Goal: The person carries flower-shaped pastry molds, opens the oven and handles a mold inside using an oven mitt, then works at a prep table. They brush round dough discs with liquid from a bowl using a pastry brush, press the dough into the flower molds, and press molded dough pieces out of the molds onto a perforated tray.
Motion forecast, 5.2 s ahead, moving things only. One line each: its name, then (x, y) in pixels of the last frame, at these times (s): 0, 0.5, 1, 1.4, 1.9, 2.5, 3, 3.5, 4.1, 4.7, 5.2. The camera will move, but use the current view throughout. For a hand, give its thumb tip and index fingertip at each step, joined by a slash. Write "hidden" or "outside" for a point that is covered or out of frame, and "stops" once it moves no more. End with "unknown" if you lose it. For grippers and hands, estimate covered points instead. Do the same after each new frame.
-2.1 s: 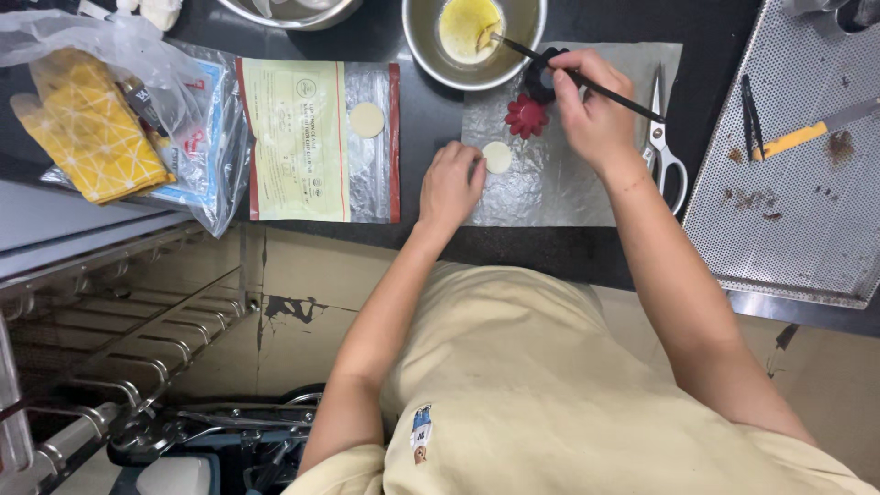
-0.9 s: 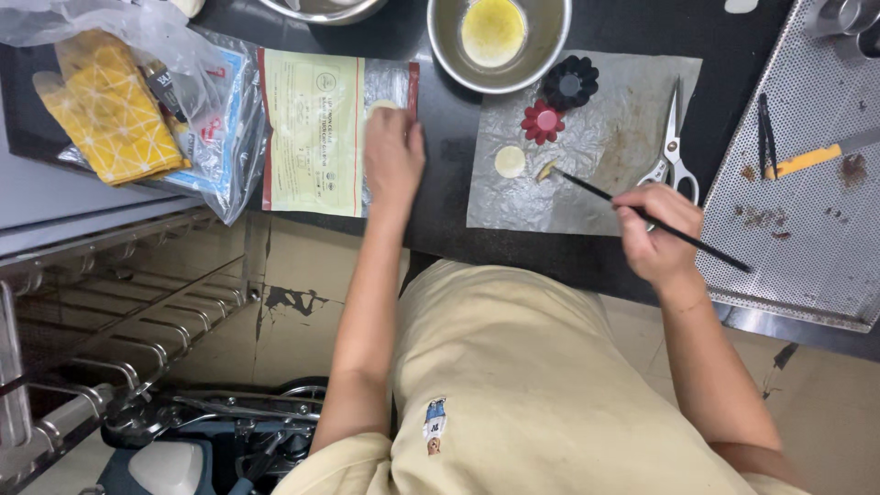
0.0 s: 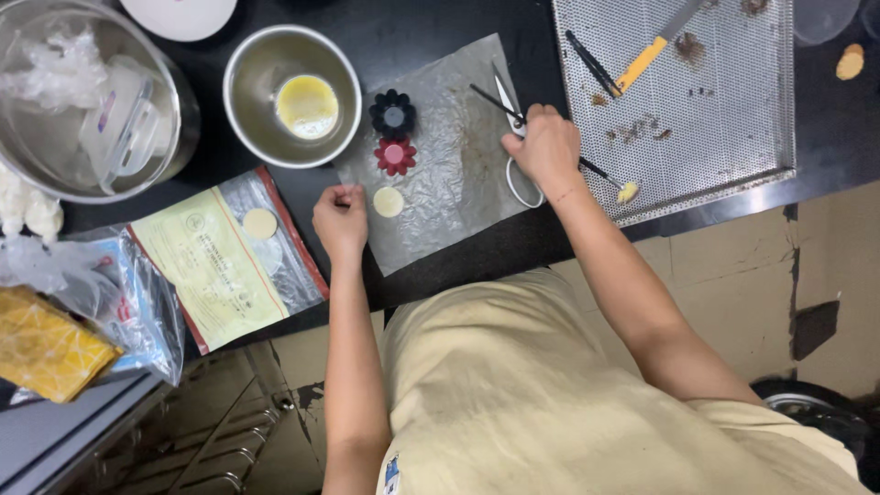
black-handled pastry brush: (553, 143) (707, 121) (649, 72) (638, 95) (603, 95) (557, 96) (606, 120) (732, 148) (723, 187) (708, 170) (834, 117)
stained parchment sheet: (437, 158) (372, 120) (407, 94) (443, 137) (431, 139) (447, 146) (498, 137) (617, 107) (639, 111) (577, 174) (573, 165)
white-handled scissors: (523, 144) (691, 129) (632, 87) (626, 104) (598, 128) (557, 118) (610, 135) (733, 154) (720, 195) (696, 171) (828, 152)
yellow-handled knife: (660, 41) (660, 41) (635, 30) (613, 38) (560, 54) (516, 48) (584, 55) (759, 76) (744, 116) (662, 101) (838, 59)
red flower mold: (395, 155) (395, 155) (395, 155) (395, 155) (395, 155) (395, 155) (454, 117) (647, 16) (592, 60) stops
stack of dark flower molds: (393, 114) (393, 114) (393, 114) (393, 114) (393, 114) (393, 114) (471, 77) (688, 4) (590, 18) stops
perforated metal tray: (677, 96) (677, 96) (677, 96) (677, 96) (677, 96) (677, 96) (677, 96) (677, 96) (677, 96) (582, 134) (604, 119)
round dough disc: (389, 202) (389, 202) (389, 202) (389, 202) (389, 202) (389, 202) (429, 173) (534, 86) (579, 94) (579, 94) hidden
left hand: (358, 187)/(351, 191) (351, 199)/(326, 193) (415, 187)/(383, 155) (486, 198)/(479, 169) (496, 189)/(492, 151) (356, 154)/(340, 155) (405, 110)/(398, 112) (568, 11)/(557, 7) (581, 65)/(555, 60) (499, 203)/(483, 193) (580, 191)/(582, 178)
right hand: (508, 134)/(533, 121) (689, 94)/(692, 99) (613, 62)/(632, 69) (588, 87)/(611, 86) (552, 112)/(574, 112) (534, 116)/(548, 112) (577, 123)/(588, 121) (697, 144)/(706, 158) (694, 180)/(704, 186) (659, 166)/(678, 163) (765, 141)/(779, 148)

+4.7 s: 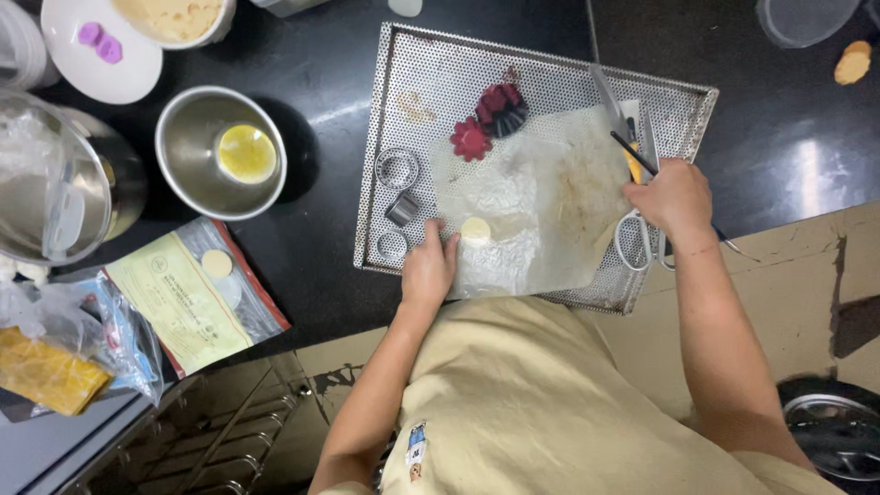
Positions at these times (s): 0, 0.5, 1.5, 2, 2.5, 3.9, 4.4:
black-handled pastry brush: (681, 193) (784, 161) (699, 182) (828, 187) (709, 139) (711, 83) (787, 75)
stained parchment sheet: (533, 203) (522, 197) (590, 147) (630, 116) (584, 153) (640, 165) (650, 115)
white-handled scissors: (649, 206) (739, 220) (672, 197) (753, 238) (688, 194) (713, 116) (757, 104)
yellow-handled knife: (620, 127) (768, 107) (719, 92) (834, 118) (684, 106) (657, 43) (772, 22)
black tweezers: hidden hidden hidden hidden hidden (642, 47) (753, 29)
left hand: (456, 233)/(441, 223) (536, 222)/(536, 209) outside (578, 167)/(620, 156) (489, 183)/(527, 187) (639, 66)/(635, 76) (538, 92)/(544, 96)
right hand: (627, 188)/(650, 183) (711, 184)/(728, 191) (662, 156)/(672, 156) (743, 189)/(758, 188) (650, 178)/(644, 131) (655, 111)/(670, 90) (724, 75)/(744, 64)

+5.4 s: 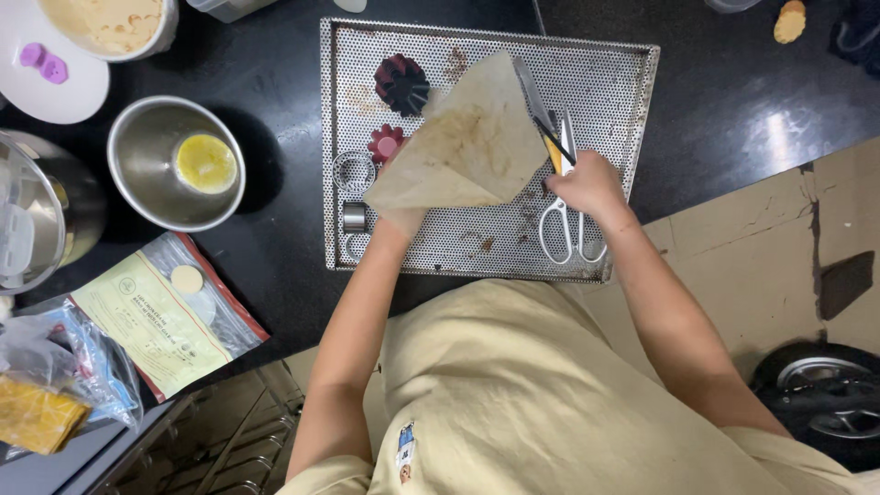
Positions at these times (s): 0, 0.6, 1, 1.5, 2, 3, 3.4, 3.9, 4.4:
black-handled pastry brush: (577, 168) (748, 175) (601, 162) (594, 166) (562, 160) (592, 172) (613, 166) (613, 177) (638, 249)
stained parchment sheet: (465, 144) (492, 164) (523, 164) (493, 162) (493, 158) (497, 171) (497, 171) (497, 171) (511, 177)
white-handled scissors: (571, 203) (710, 248) (589, 198) (578, 208) (538, 194) (549, 198) (525, 170) (388, 60) (388, 60)
yellow-handled knife: (542, 124) (724, 112) (559, 93) (571, 104) (524, 108) (453, 78) stops
black tweezers: hidden (679, 134) (558, 153) hidden hidden (470, 73) stops
left hand: (441, 164)/(435, 155) (457, 156)/(464, 159) (467, 174)/(463, 166) (518, 217)/(528, 130) (502, 209)/(521, 118) (516, 213)/(506, 207) (493, 190)/(488, 182) (516, 138)/(508, 125) (491, 179)/(471, 126)
right hand: (553, 182)/(564, 177) (645, 196)/(666, 201) (559, 172)/(546, 164) (552, 179)/(556, 171) (530, 164)/(553, 166) (570, 178)/(581, 182) (593, 186)/(603, 175) (593, 186)/(612, 171) (582, 239)/(594, 227)

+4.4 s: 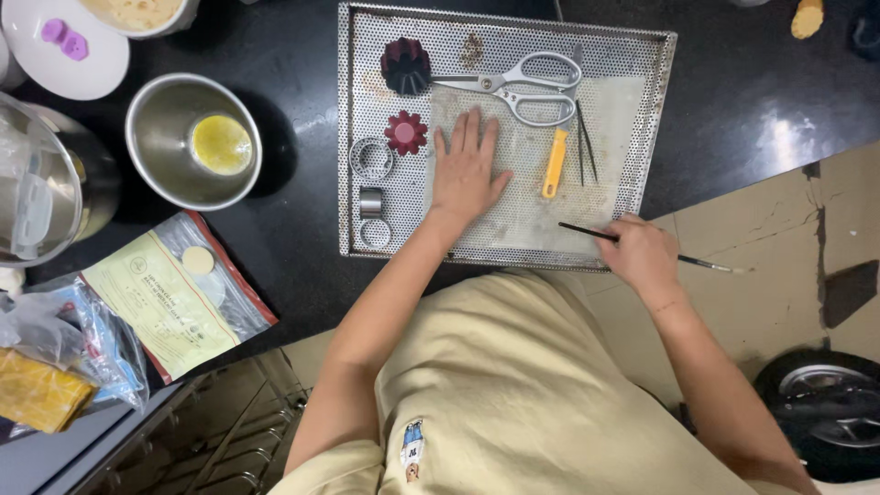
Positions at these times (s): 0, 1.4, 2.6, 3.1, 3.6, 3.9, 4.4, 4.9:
black-handled pastry brush: (653, 249) (503, 205) (618, 187) (793, 85) (637, 155) (565, 163) (580, 89) (477, 113)
stained parchment sheet: (533, 165) (454, 119) stops
red flower mold: (406, 132) (406, 132) (406, 132) (406, 132) (406, 132) (332, 119) (311, 116) (311, 116)
perforated metal tray: (500, 138) (427, 100) (414, 105) stops
large nested ring cutters: (371, 158) (306, 145) (514, 16) stops
left hand: (507, 173)/(489, 118) (333, 173)/(317, 160) (379, 257)/(362, 226) (571, 91)/(566, 56) (356, 150)/(331, 114) (349, 133)/(321, 108) (261, 167)/(253, 160) (226, 266)/(212, 259)
right hand: (596, 237)/(608, 226) (460, 224)/(449, 211) (584, 166)/(589, 156) outside/(847, 116) (619, 139)/(606, 132) (525, 152)/(528, 143) (563, 80)/(554, 82) (483, 82)/(473, 109)

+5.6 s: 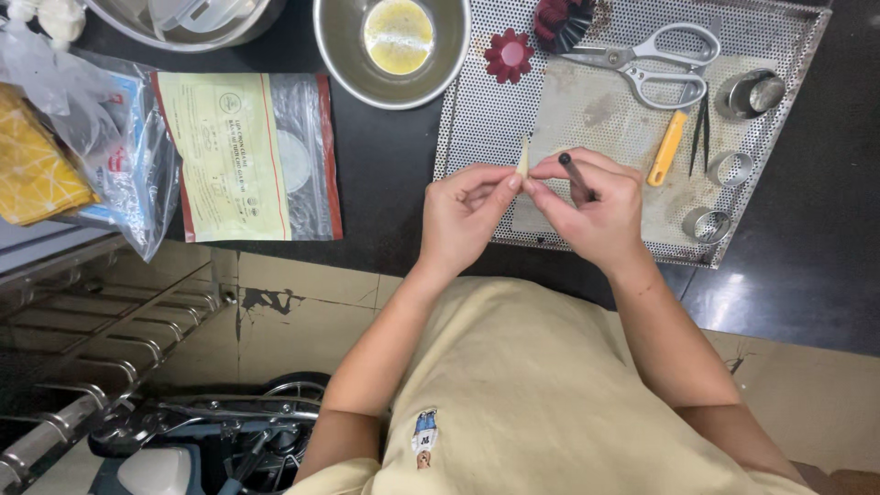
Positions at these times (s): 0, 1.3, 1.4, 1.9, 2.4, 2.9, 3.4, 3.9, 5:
black-handled pastry brush: (577, 179) (614, 151) (608, 140) (644, 128) (656, 145) (709, 165) (700, 172) (711, 156) (586, 61)
round dough disc: (523, 161) (533, 172) (531, 171) (500, 156) stops
round dough disc: hidden hidden (535, 172) (564, 152) (574, 172) (582, 193) (562, 172) (567, 120) hidden
round dough disc: hidden hidden (536, 172) (564, 152) (577, 173) (593, 200) (615, 179) (636, 162) (595, 131)
left hand: (511, 181)/(518, 171) (523, 182)/(525, 174) (521, 180)/(525, 172) (488, 162)/(493, 160) (567, 195)/(572, 178) (574, 217)/(570, 199) (531, 164)/(532, 165) (569, 124)/(564, 116) (380, 102)/(386, 117)
right hand: (530, 182)/(535, 166) (545, 178)/(548, 176) (548, 176)/(551, 174) (588, 155)/(580, 153) (580, 189)/(579, 189) (605, 207)/(601, 206) (649, 189)/(638, 185) (631, 164)/(641, 156) (508, 54)/(502, 47)

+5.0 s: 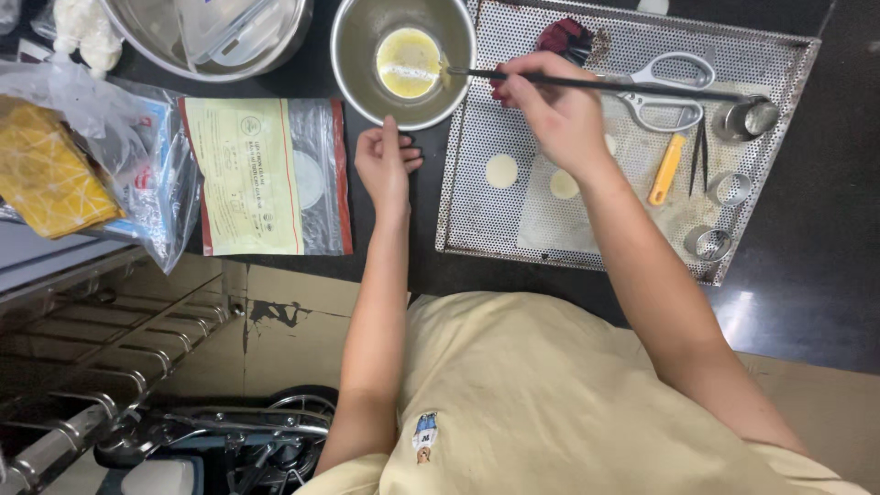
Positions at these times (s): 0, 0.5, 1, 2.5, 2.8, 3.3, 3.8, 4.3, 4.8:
black-handled pastry brush: (591, 84) (652, 122) (687, 203) (710, 161) (511, 78) (710, 206) (737, 220) (659, 187) (697, 197)
left hand: (395, 121)/(400, 135) (424, 163)/(424, 164) (545, 134)/(537, 130) (547, 138)/(532, 129) (544, 143)/(537, 135) (544, 144)/(542, 131) (548, 134)/(545, 128) (540, 130)/(534, 126) (538, 133)/(533, 128)
right hand: (517, 77)/(511, 71) (608, 111)/(605, 105) (632, 175)/(631, 169) (625, 134)/(628, 127) (465, 74)/(466, 65) (667, 179)/(669, 175) (666, 185)/(666, 181) (621, 171)/(621, 163) (636, 165)/(637, 160)

